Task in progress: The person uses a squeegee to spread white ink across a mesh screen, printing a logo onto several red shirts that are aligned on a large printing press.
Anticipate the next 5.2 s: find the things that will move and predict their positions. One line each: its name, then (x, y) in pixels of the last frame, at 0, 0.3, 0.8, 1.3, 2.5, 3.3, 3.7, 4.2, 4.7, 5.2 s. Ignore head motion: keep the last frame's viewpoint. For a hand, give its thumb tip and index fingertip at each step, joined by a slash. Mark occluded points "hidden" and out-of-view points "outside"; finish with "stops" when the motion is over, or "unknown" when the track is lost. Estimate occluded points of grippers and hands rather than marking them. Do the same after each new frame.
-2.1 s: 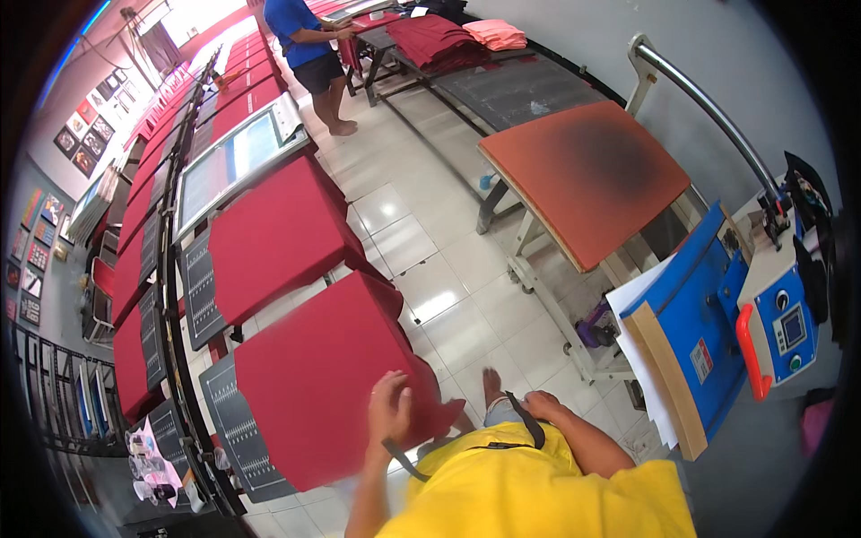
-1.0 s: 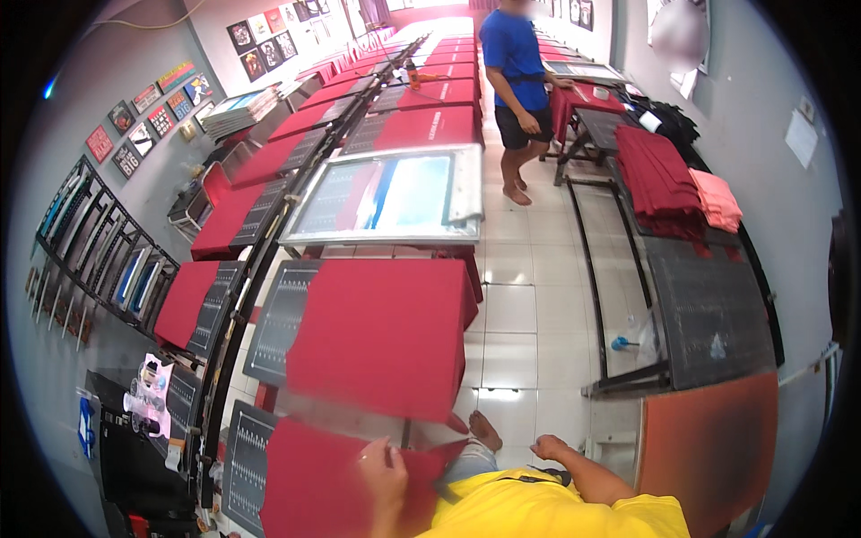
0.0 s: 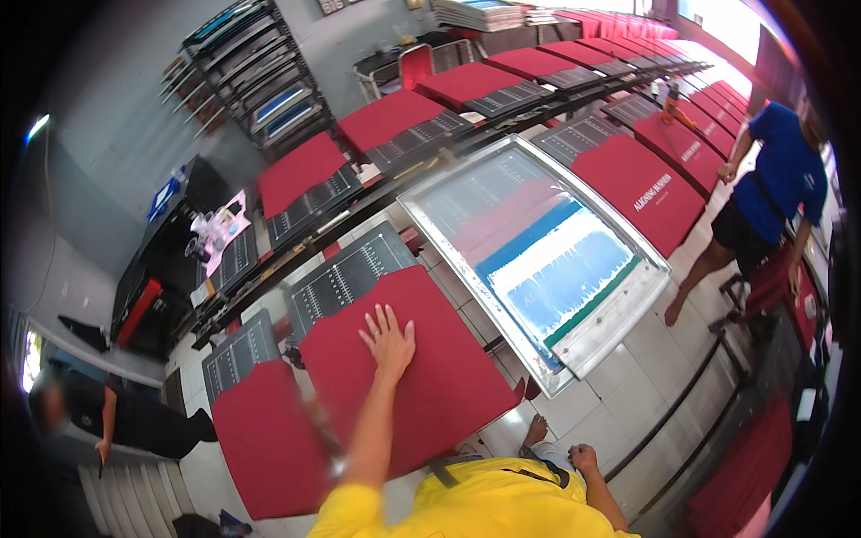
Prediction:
metal squeegee with green blade: (609, 319) (609, 319) (609, 319) (609, 319) (610, 313) (607, 317) (621, 309) (609, 297) stops
left hand: (412, 325)/(391, 305) (471, 349)/(461, 324) (346, 381)/(326, 372) (365, 408)/(343, 398) (508, 380)/(499, 378) (502, 372)/(501, 376) (527, 374)/(528, 371) (608, 343)/(614, 343) (609, 341)/(623, 339) (610, 342)/(622, 347)
right hand: (570, 448)/(569, 454) (602, 448)/(602, 456) (605, 421)/(609, 428) (608, 405)/(614, 411) (645, 244)/(640, 238) (633, 242)/(630, 242) (639, 294)/(631, 276) (621, 294)/(610, 285) (625, 304)/(616, 298) (630, 298)/(616, 290)

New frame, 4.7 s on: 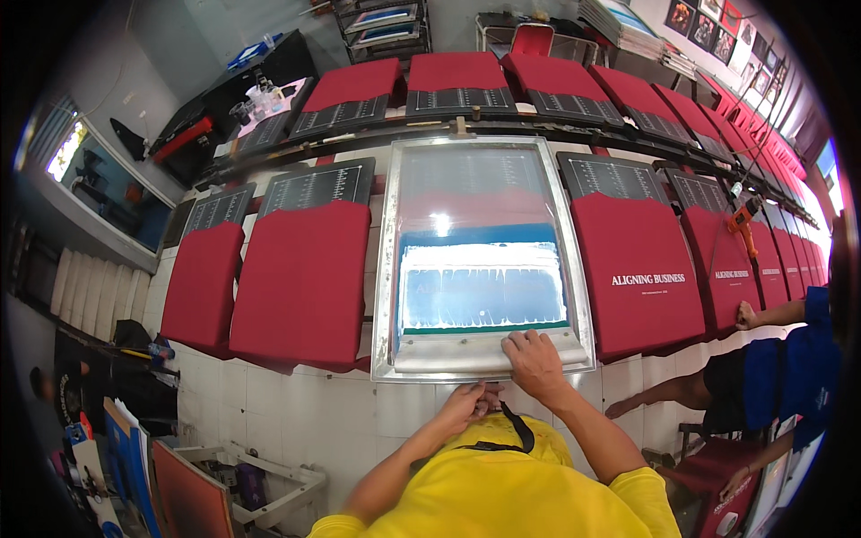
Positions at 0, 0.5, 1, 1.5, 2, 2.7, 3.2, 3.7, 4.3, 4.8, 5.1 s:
metal squeegee with green blade: (490, 350) (488, 356) (487, 292) (486, 262) (492, 356) (489, 345) (490, 359) (492, 353) (486, 354) (482, 337) (480, 283)
left hand: (483, 382)/(500, 391) (484, 384)/(490, 397) (485, 386)/(491, 403) (488, 382)/(492, 402) (486, 381)/(492, 396) (486, 385)/(489, 397) (487, 396)/(488, 395) (414, 371)/(419, 343) (403, 362)/(415, 340) (402, 335)/(412, 318) (399, 288)/(411, 273)
right hand: (519, 361)/(511, 348) (523, 358)/(511, 340) (512, 289)/(505, 279) (514, 263)/(510, 253) (520, 355)/(515, 344) (519, 352)/(512, 337) (520, 361)/(514, 349) (520, 351)/(514, 344) (567, 360)/(563, 338) (563, 329)/(557, 314) (560, 284)/(555, 274)

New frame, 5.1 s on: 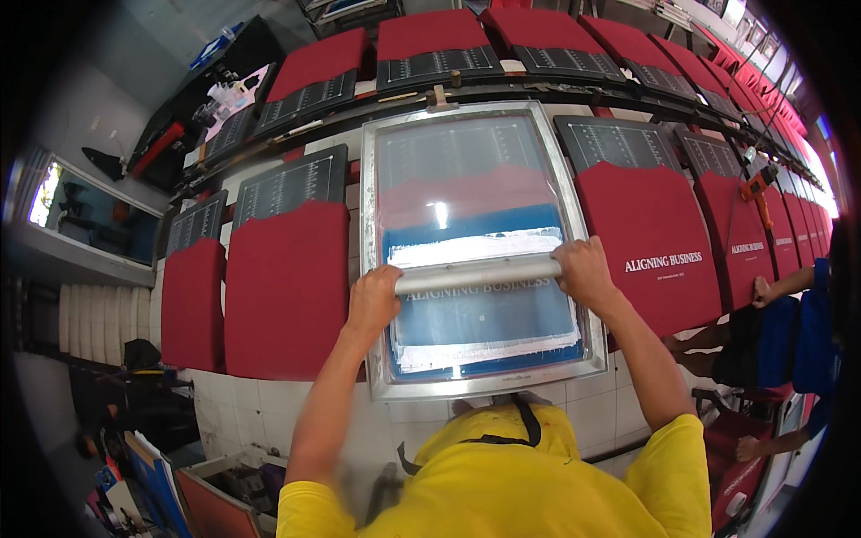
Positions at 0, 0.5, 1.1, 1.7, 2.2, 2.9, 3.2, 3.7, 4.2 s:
aluminium-framed mesh printing screen: (478, 242) (478, 242) (478, 242) (478, 242) (478, 242) (472, 240) (473, 241) (471, 236) (343, 263)
metal squeegee with green blade: (478, 276) (488, 364) (478, 278) (490, 358) (490, 371) (490, 368) (490, 369) (496, 371) (364, 392)
left hand: (386, 297)/(397, 279) (397, 381)/(408, 360) (388, 294)/(398, 279) (400, 372)/(408, 356) (417, 396)/(417, 370) (371, 349)/(369, 346) (370, 349)/(373, 352) (365, 346)/(371, 350) (261, 359)/(271, 365)
right hand: (566, 275)/(561, 266) (574, 359)/(569, 341) (567, 272)/(563, 265) (579, 357)/(573, 339) (560, 384)/(574, 352) (605, 314)/(602, 313) (605, 310)/(601, 309) (615, 312)/(612, 328) (496, 342)/(496, 358)

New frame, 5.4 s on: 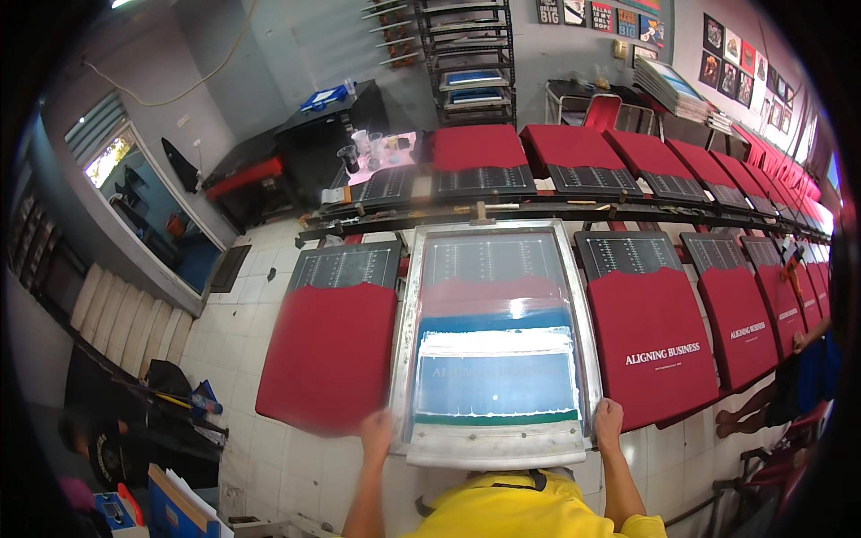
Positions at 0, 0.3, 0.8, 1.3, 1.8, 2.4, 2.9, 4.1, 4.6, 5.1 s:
metal squeegee with green blade: (495, 444) (495, 445) (495, 446) (498, 430) (499, 375) (496, 374) (498, 349) (498, 427) (496, 440) (497, 369)
left hand: (387, 410)/(389, 417) (388, 412)/(387, 416) (389, 417)/(390, 417) (487, 469)/(500, 475) (481, 461)/(491, 473) (481, 462)/(487, 473) (483, 461)/(489, 474) (422, 436)/(433, 419) (420, 443)/(430, 427) (422, 377)/(432, 363)
right hand: (604, 400)/(600, 409) (602, 401)/(598, 409) (585, 412)/(591, 397) (524, 441)/(521, 429) (527, 379)/(523, 373) (523, 375)/(521, 370) (524, 358)/(523, 347) (567, 429)/(558, 411) (574, 446)/(569, 428) (572, 376)/(563, 360)

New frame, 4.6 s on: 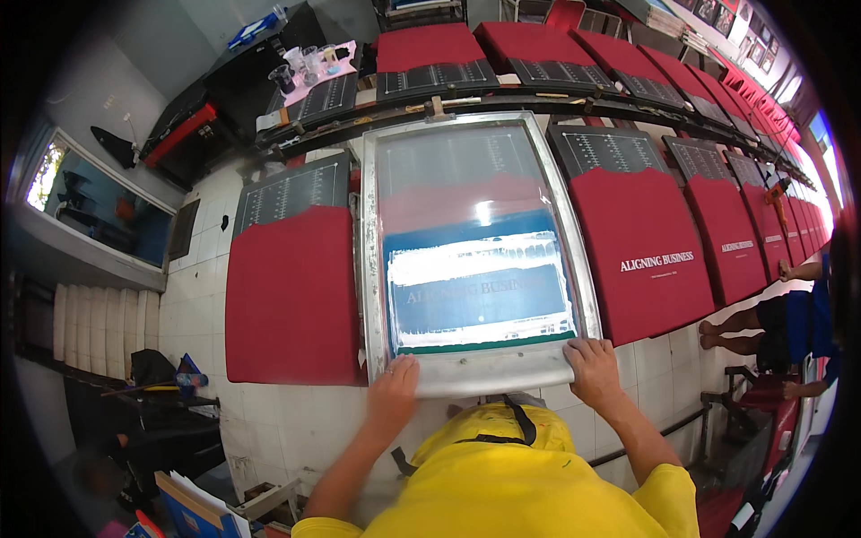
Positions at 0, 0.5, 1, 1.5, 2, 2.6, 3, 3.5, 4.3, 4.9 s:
aluminium-framed mesh printing screen: (472, 247) (472, 247) (472, 247) (472, 247) (472, 247) (472, 247) (471, 243) (467, 239) (366, 258) (302, 274)
metal squeegee with green blade: (491, 369) (480, 285) (488, 360) (480, 289) (492, 334) (490, 368) (489, 369) (491, 369) (392, 383) (321, 387)
left hand: (406, 382)/(414, 363) (395, 304)/(405, 286) (399, 374)/(409, 355) (397, 309)/(405, 291) (398, 349)/(409, 331) (421, 400)/(421, 371) (376, 357)/(370, 343) (370, 343)/(368, 340) (279, 353)/(280, 350) (237, 358)/(243, 357)
right hand: (576, 367)/(569, 348) (564, 286)/(553, 268) (574, 358)/(568, 337) (564, 291)/(556, 275) (579, 337)/(571, 314) (559, 384)/(570, 350) (600, 310)/(598, 306) (599, 302)/(594, 311) (532, 320)/(533, 336) (424, 335)/(423, 347)

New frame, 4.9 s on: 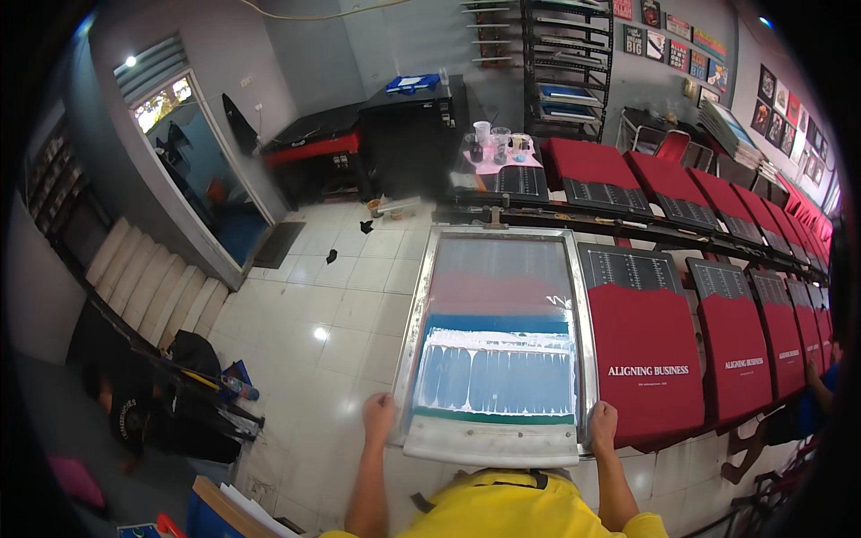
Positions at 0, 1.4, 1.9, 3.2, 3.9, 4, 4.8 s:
metal squeegee with green blade: (491, 441) (483, 434) (474, 436) (487, 389) (500, 341) (495, 358) (491, 412)
left hand: (389, 395)/(389, 396) (387, 384)/(389, 389) (374, 389)/(374, 392) (470, 452)/(473, 465) (471, 453)/(473, 467) (470, 453)/(473, 468) (418, 415)/(429, 395)
right hand: (600, 404)/(594, 415) (587, 403)/(581, 410) (578, 405)/(581, 394) (511, 400)/(510, 391) (517, 350)/(520, 340) (517, 364)/(519, 354) (512, 420)/(509, 409)

